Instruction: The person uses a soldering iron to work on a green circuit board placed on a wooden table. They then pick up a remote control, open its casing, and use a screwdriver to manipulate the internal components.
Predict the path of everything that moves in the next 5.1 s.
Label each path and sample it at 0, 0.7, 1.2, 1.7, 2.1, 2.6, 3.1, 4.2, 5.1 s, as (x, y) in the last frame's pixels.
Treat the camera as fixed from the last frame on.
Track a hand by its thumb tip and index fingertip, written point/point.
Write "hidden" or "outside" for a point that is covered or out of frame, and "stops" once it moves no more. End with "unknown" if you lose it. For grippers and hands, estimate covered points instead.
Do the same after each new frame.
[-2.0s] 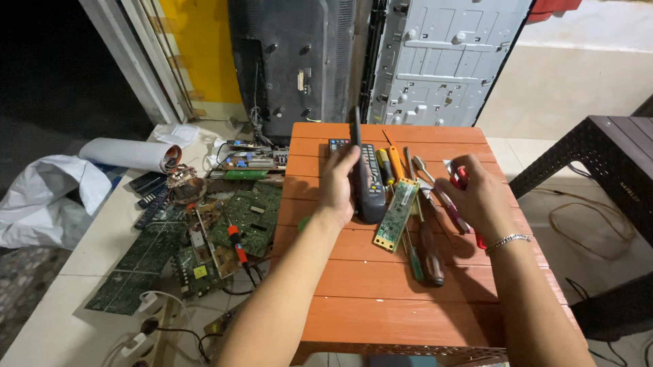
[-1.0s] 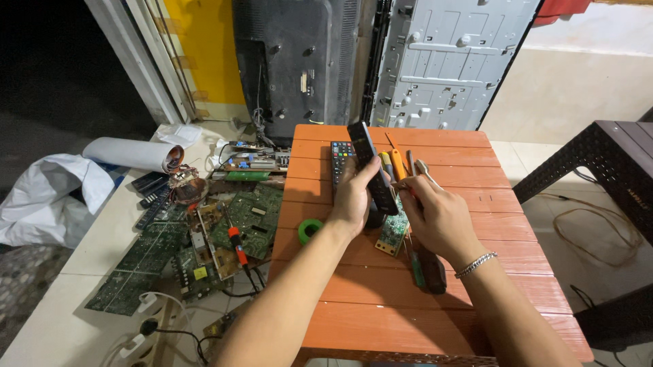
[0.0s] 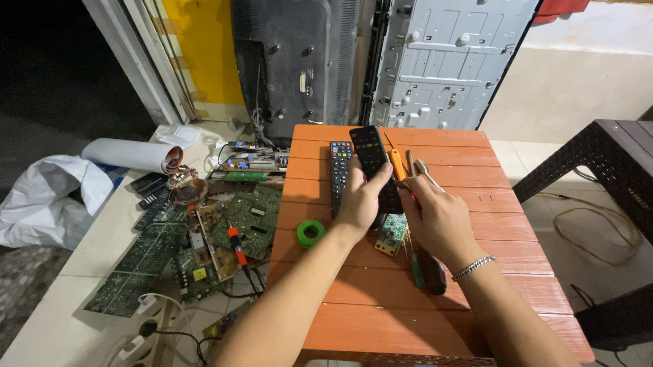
black remote control (keypad front shell): (375, 169) (349, 154) (345, 159) (334, 160) (339, 161) (340, 159) (342, 161) (349, 161) (359, 161)
small green-handled screwdriver: (416, 268) (416, 268) (416, 268) (416, 268) (416, 268) (419, 268) (406, 228) (390, 203) hidden
narrow green circuit board with gold ends: (392, 228) (392, 228) (392, 228) (397, 220) (386, 216) (382, 225) stops
left hand: (392, 165)/(380, 165) (365, 145)/(356, 153) (351, 146)/(342, 149) (347, 146)/(333, 151) (352, 147)/(339, 151) (347, 146)/(339, 150) (348, 148)/(342, 152) (369, 154)/(347, 147) (381, 161)/(359, 155)
right hand: (403, 194)/(404, 186) (396, 202)/(397, 201) (451, 191)/(457, 194) (416, 211)/(416, 204) (417, 209)/(403, 200) (403, 238)/(406, 228) (415, 199)/(422, 182) (393, 204)/(392, 205) (395, 208)/(394, 208)

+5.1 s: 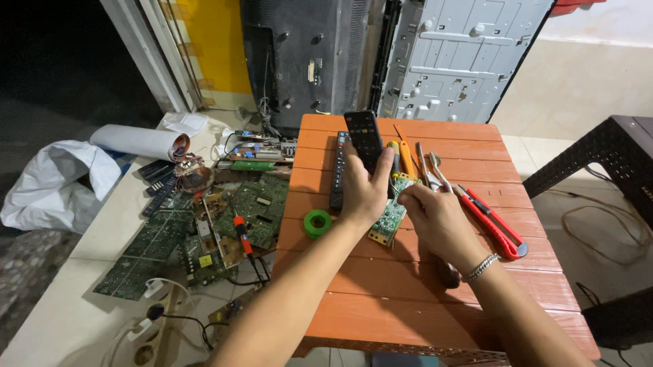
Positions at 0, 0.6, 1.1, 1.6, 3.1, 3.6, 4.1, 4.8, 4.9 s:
black remote control (keypad front shell): (369, 151) (372, 152) (381, 151) (390, 162) (397, 169) (412, 173) (412, 170) (406, 166) (408, 166)
left hand: (391, 151)/(369, 145) (392, 152)/(370, 144) (404, 154)/(384, 151) (415, 176)/(389, 159) (413, 188)/(395, 169) (426, 198)/(408, 162) (418, 186)/(404, 144) (408, 181)/(393, 143) (410, 182)/(395, 143)
right hand: (404, 200)/(402, 199) (403, 197)/(402, 197) (402, 194)/(402, 198) (411, 197)/(412, 197) (425, 192)/(419, 196) (427, 184)/(424, 190) (429, 181)/(428, 179) (437, 181)/(429, 180) (438, 180)/(428, 179)

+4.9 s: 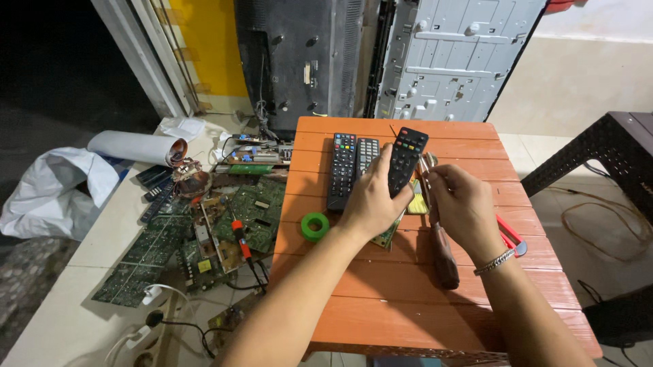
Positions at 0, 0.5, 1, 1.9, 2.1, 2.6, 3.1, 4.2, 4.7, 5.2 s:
black remote control (keypad front shell): (402, 167) (402, 168) (403, 168) (403, 170) (403, 170) (403, 171) (405, 171) (401, 172) (385, 173) (399, 179)
remote back shell with green circuit board: hidden hidden hidden hidden hidden hidden hidden (414, 186) (441, 173) (455, 164)
small green-handled screwdriver: (424, 173) hidden hidden hidden hidden hidden hidden (450, 221) stops
left hand: (405, 183)/(389, 144) (406, 183)/(390, 142) (407, 186)/(390, 143) (406, 187)/(389, 144) (407, 188)/(389, 146) (408, 188)/(390, 147) (407, 191)/(391, 148) (420, 174)/(410, 164) (382, 165)/(385, 170) (397, 190)/(391, 174)
right hand: (433, 180)/(423, 179) (434, 179)/(424, 179) (433, 180)/(423, 184) (433, 179)/(424, 191) (433, 183)/(425, 191) (431, 187)/(425, 199) (429, 188)/(422, 196) (432, 170)/(428, 161) (446, 165)/(449, 148) (460, 157)/(465, 142)

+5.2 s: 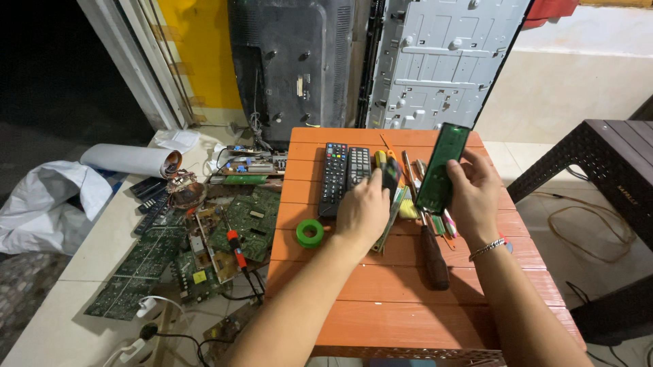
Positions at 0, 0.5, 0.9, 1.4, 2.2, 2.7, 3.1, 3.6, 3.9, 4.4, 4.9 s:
black remote control (keypad front shell): (390, 183) (386, 228) stops
remote back shell with green circuit board: (442, 168) (418, 177) (375, 159) (379, 167) (396, 175) (395, 177) (390, 177) (386, 175) stops
red utility knife: (495, 232) (495, 232) (495, 232) (475, 210) (445, 178) (445, 186) (442, 190) (439, 189) (436, 191) stops
left hand: (388, 194)/(382, 179) (405, 171)/(418, 169) (382, 161)/(388, 163) (362, 157)/(391, 172) (398, 185)/(403, 179) (388, 160)/(403, 165) (365, 157)/(406, 182) (362, 157)/(397, 179) (362, 160)/(372, 158) stops
right hand: (446, 161)/(450, 148) (430, 179)/(441, 150) (495, 154)/(508, 137) (447, 195)/(456, 190) (433, 171)/(428, 160) (415, 177)/(421, 169) (413, 177)/(419, 168) (410, 180)/(416, 171) (404, 184)/(409, 176) (400, 189)/(404, 181) (396, 190)/(402, 184)

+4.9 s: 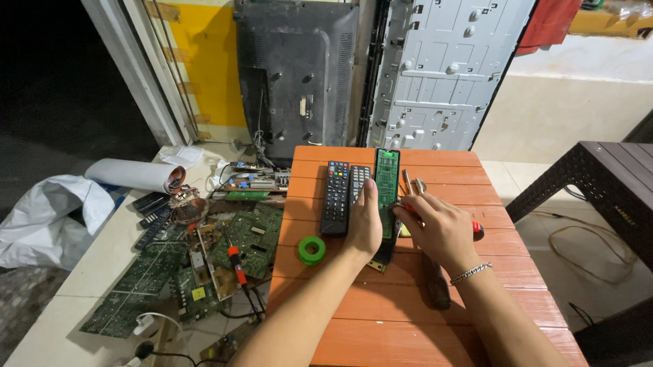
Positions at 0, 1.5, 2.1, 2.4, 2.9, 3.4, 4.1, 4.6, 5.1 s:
remote back shell with green circuit board: (386, 194) (381, 195) (385, 200) (380, 200) (380, 205) (392, 213) (378, 202) (383, 207) (391, 220)
red utility knife: (437, 215) (469, 206) hidden hidden hidden (496, 251) hidden hidden (450, 200)
white and pink toothbrush: (435, 214) (435, 214) (435, 214) (427, 202) (441, 180) (421, 183) (450, 179) (433, 197) (433, 197)
left hand: (369, 180)/(374, 176) (373, 191)/(380, 186) (384, 192)/(380, 187) (374, 191)/(370, 186) (380, 190)/(375, 187) (393, 197)/(389, 189) (373, 188)/(370, 178) (381, 193)/(381, 188) (391, 198)/(387, 192)
right hand: (398, 210)/(404, 204) (447, 190)/(454, 183) (444, 207)/(447, 200) (437, 218)/(433, 216) (445, 206)/(451, 191) (425, 191)/(430, 195) (440, 190)/(443, 201) (445, 215)/(450, 211) (434, 191)/(430, 183)

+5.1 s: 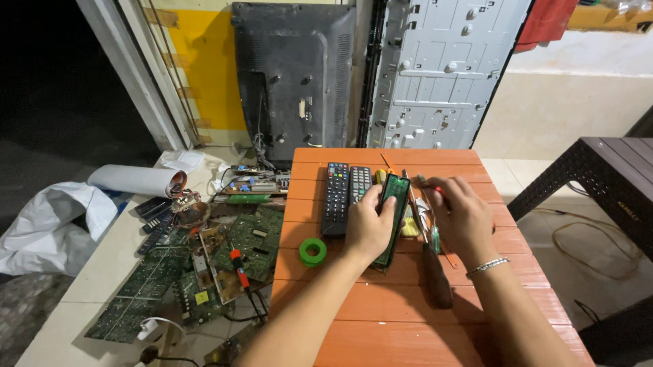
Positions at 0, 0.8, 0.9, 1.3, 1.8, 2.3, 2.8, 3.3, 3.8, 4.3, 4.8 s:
red utility knife: (449, 199) (451, 207) (454, 207) (446, 211) (446, 212) (448, 211) (446, 211) (446, 211) (447, 206) (454, 203) (445, 207)
left hand: (390, 198)/(386, 192) (389, 197)/(386, 187) (390, 198)/(388, 188) (389, 198)/(390, 188) (390, 198)/(393, 189) (397, 201)/(393, 191) (395, 201)/(393, 192) (396, 201)/(392, 191) (387, 198)/(390, 192) (396, 199)/(390, 191) (374, 190)/(387, 203)
right hand: (433, 190)/(429, 182) (416, 192)/(414, 186) (424, 189)/(423, 182) (415, 197)/(413, 188) (415, 199)/(412, 188) (417, 196)/(412, 187) (414, 198)/(411, 189) (416, 195)/(412, 187) (418, 195)/(420, 185) (437, 192)/(441, 193) (420, 195)/(427, 190)

